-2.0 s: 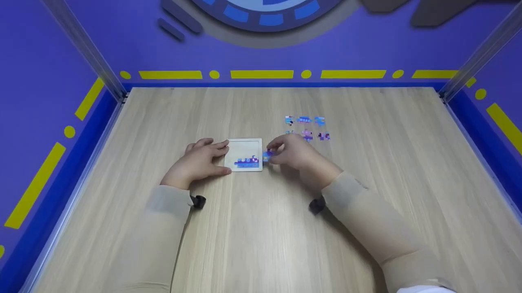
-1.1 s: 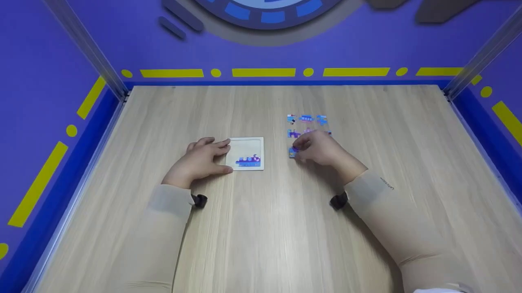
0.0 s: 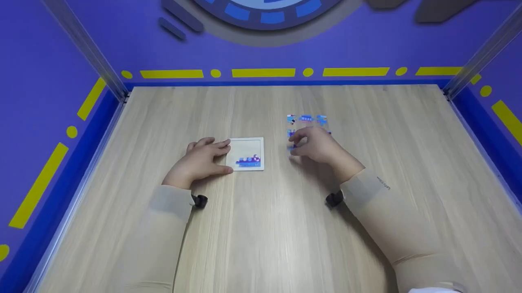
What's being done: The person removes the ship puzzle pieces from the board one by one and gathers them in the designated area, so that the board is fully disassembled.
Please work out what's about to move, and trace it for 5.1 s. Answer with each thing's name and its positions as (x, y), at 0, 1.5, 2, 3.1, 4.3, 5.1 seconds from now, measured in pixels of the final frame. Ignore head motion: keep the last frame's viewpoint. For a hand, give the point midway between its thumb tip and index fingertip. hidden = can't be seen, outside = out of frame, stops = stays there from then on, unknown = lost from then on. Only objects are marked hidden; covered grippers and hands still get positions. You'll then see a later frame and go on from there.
right hand: (293, 150) (249, 164) (251, 165) (252, 166) (252, 167) (251, 161)

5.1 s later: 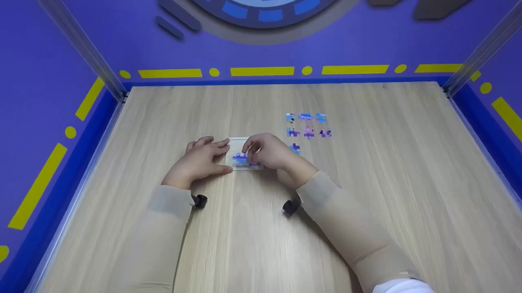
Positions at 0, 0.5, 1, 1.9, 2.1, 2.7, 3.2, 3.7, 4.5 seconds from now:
wide blue ship hull puzzle piece: (241, 159) (264, 150) (295, 147) (312, 148) stops
right hand: (250, 160) (273, 152) (303, 148) (319, 148) (319, 149) (316, 146) (294, 139) (269, 132) (253, 144)

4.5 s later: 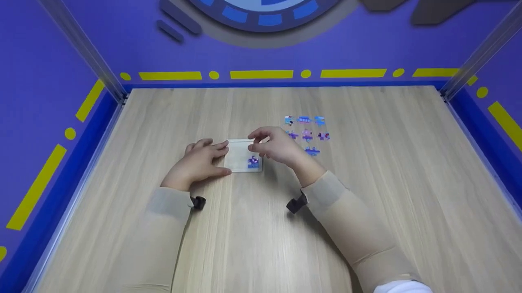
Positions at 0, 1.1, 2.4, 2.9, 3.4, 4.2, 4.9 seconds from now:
corner puzzle piece with lifebuoy pattern: (254, 162) (253, 161) (253, 162) (253, 161) (253, 151) (295, 143) (327, 142)
right hand: (252, 147) (252, 165) (254, 168) (253, 167) (253, 156) (297, 146) (330, 142)

